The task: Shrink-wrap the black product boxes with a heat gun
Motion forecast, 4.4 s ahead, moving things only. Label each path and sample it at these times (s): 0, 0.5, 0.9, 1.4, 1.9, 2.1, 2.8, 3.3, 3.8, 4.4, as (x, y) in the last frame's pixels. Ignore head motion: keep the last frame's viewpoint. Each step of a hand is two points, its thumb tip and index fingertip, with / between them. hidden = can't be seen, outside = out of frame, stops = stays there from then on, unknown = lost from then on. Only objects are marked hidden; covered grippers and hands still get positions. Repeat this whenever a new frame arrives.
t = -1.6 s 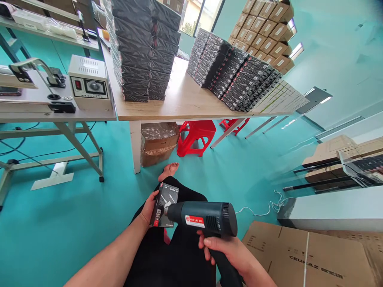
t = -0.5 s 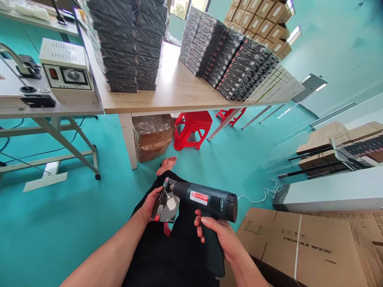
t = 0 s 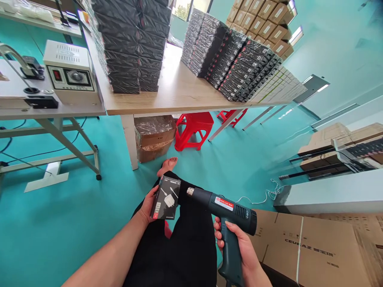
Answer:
dark teal heat gun: (228, 212) (225, 207) (205, 210) (202, 200) (209, 191) (215, 190) (211, 213) (214, 216) (212, 219) (206, 217)
black product box in shrink film: (166, 199) (169, 202) (169, 202) (166, 205) (167, 204) (168, 203) (168, 201) (165, 195) (161, 193) (161, 193)
left hand: (161, 187)/(171, 190) (164, 189)/(173, 195) (167, 190)/(174, 197) (167, 190)/(173, 196) (165, 189)/(172, 196) (165, 190)/(172, 195) (164, 188)/(171, 194) (160, 188)/(167, 189) (155, 184)/(163, 183) (153, 184)/(162, 186)
right hand: (224, 221)/(216, 218) (220, 217)/(213, 214) (204, 230)/(196, 225) (202, 223)/(197, 225) (203, 206)/(198, 204) (209, 202)/(205, 201) (212, 232)/(207, 230) (212, 238)/(205, 234) (209, 235)/(203, 232) (198, 234)/(192, 229)

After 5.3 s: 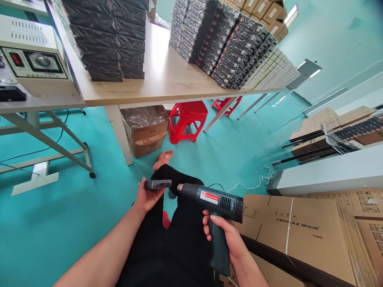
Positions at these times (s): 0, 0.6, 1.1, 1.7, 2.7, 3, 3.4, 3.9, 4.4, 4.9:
dark teal heat gun: (217, 203) (221, 207) (218, 217) (216, 209) (213, 188) (206, 213) (206, 218) (210, 231) (221, 202) (214, 195)
black product box in shrink film: (157, 184) (157, 185) (158, 186) (163, 194) (166, 198) (165, 196) (161, 194) (161, 193) (153, 193) (155, 196)
left hand: (147, 178)/(156, 179) (152, 187)/(156, 180) (152, 188)/(155, 184) (157, 190)/(159, 188) (162, 192)/(163, 195) (160, 191)/(160, 191) (156, 189)/(158, 189) (157, 185)/(160, 184) (150, 178)/(169, 182) (154, 179)/(169, 188)
right hand: (212, 216)/(204, 213) (217, 222)/(209, 217) (214, 235)/(206, 230) (211, 227)/(203, 221) (209, 205)/(202, 202) (210, 233)/(204, 229) (210, 241)/(203, 236) (211, 255)/(201, 246) (217, 213)/(209, 210) (211, 205)/(203, 203)

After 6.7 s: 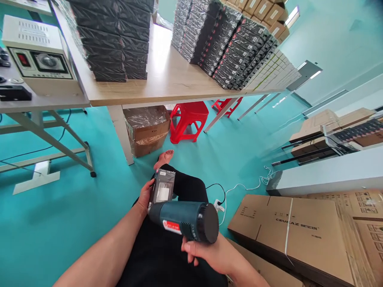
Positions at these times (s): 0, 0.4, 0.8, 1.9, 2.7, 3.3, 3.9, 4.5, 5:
dark teal heat gun: (186, 221) (209, 196) (213, 179) (196, 208) (204, 199) (212, 201) (218, 206) (220, 210) (216, 212)
left hand: (157, 180)/(166, 182) (161, 181)/(168, 186) (160, 182)/(169, 185) (156, 178)/(164, 178) (152, 177)/(160, 180) (151, 179)/(158, 178) (156, 183)/(157, 178) (154, 186)/(158, 179) (153, 187)/(157, 182)
right hand: (188, 244)/(186, 249) (205, 214)/(199, 210) (208, 193)/(204, 191) (195, 230)/(189, 224) (195, 216)/(191, 212) (208, 216)/(201, 212) (214, 219)/(207, 214) (217, 225)/(208, 221) (214, 230)/(207, 225)

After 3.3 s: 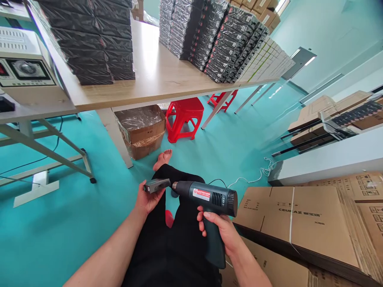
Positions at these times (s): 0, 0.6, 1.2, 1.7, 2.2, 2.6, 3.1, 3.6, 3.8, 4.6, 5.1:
dark teal heat gun: (209, 197) (216, 201) (218, 205) (215, 207) (223, 208) (220, 203) (222, 203) (218, 195) (220, 194) (224, 197) (224, 192)
black product box in shrink film: (157, 186) (159, 183) (157, 186) (156, 187) (160, 184) (160, 182) (160, 186) (166, 195) (167, 196) (171, 189) (172, 188)
left hand: (148, 181)/(156, 179) (154, 185)/(155, 180) (152, 188)/(156, 180) (151, 189)/(155, 183) (154, 187)/(158, 183) (155, 185)/(157, 181) (154, 188)/(158, 183) (160, 191)/(164, 189) (161, 192)/(163, 191) (164, 194)/(167, 183) (163, 193)/(166, 185)
right hand: (205, 212)/(200, 209) (213, 214)/(206, 211) (215, 221)/(207, 217) (213, 226)/(206, 221) (219, 222)/(210, 219) (216, 217)/(208, 213) (219, 218)/(211, 214) (215, 210)/(206, 207) (216, 208)/(209, 204) (223, 213)/(216, 210) (222, 206)/(216, 205)

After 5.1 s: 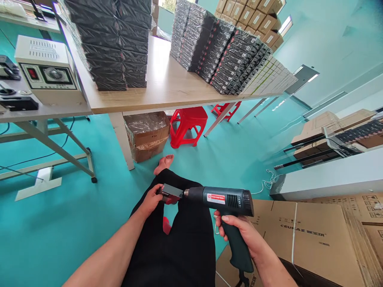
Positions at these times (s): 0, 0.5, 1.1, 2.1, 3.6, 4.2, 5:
dark teal heat gun: (224, 200) (203, 223) (229, 210) (227, 203) (215, 200) (204, 199) (221, 195)
black product box in shrink film: (171, 192) (154, 195) (162, 192) (172, 191) (170, 190) (164, 190) (160, 193)
left hand: (162, 197)/(166, 189) (152, 187)/(160, 184) (161, 190)/(164, 187) (161, 196)/(169, 188) (160, 195)/(167, 187) (160, 195)/(167, 187) (154, 191)/(157, 187)
right hand: (221, 214)/(215, 212) (208, 250)/(199, 242) (228, 226)/(219, 222) (224, 220)/(217, 217) (210, 216)/(206, 213) (201, 218)/(196, 213) (216, 210)/(208, 206)

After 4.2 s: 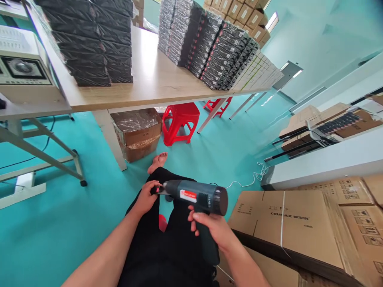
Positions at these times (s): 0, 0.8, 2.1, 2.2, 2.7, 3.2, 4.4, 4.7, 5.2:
dark teal heat gun: (199, 197) (215, 191) (201, 217) (200, 215) (197, 224) (191, 181) (186, 216) (173, 220) (196, 197)
black product box in shrink film: (160, 190) (155, 193) (148, 192) (148, 191) (144, 193) (146, 200) (146, 195) (146, 194) (145, 190)
left hand: (156, 195)/(162, 187) (149, 192)/(152, 187) (140, 189)/(138, 187) (140, 189)/(139, 187) (140, 182)/(150, 183) (144, 183)/(156, 185) unknown
right hand: (197, 215)/(191, 211) (211, 207)/(204, 203) (201, 238)/(195, 235) (200, 236)/(193, 232) (200, 247)/(191, 240) (190, 198)/(185, 195) (193, 237)/(188, 235) (179, 242)/(173, 237) (191, 216)/(186, 213)

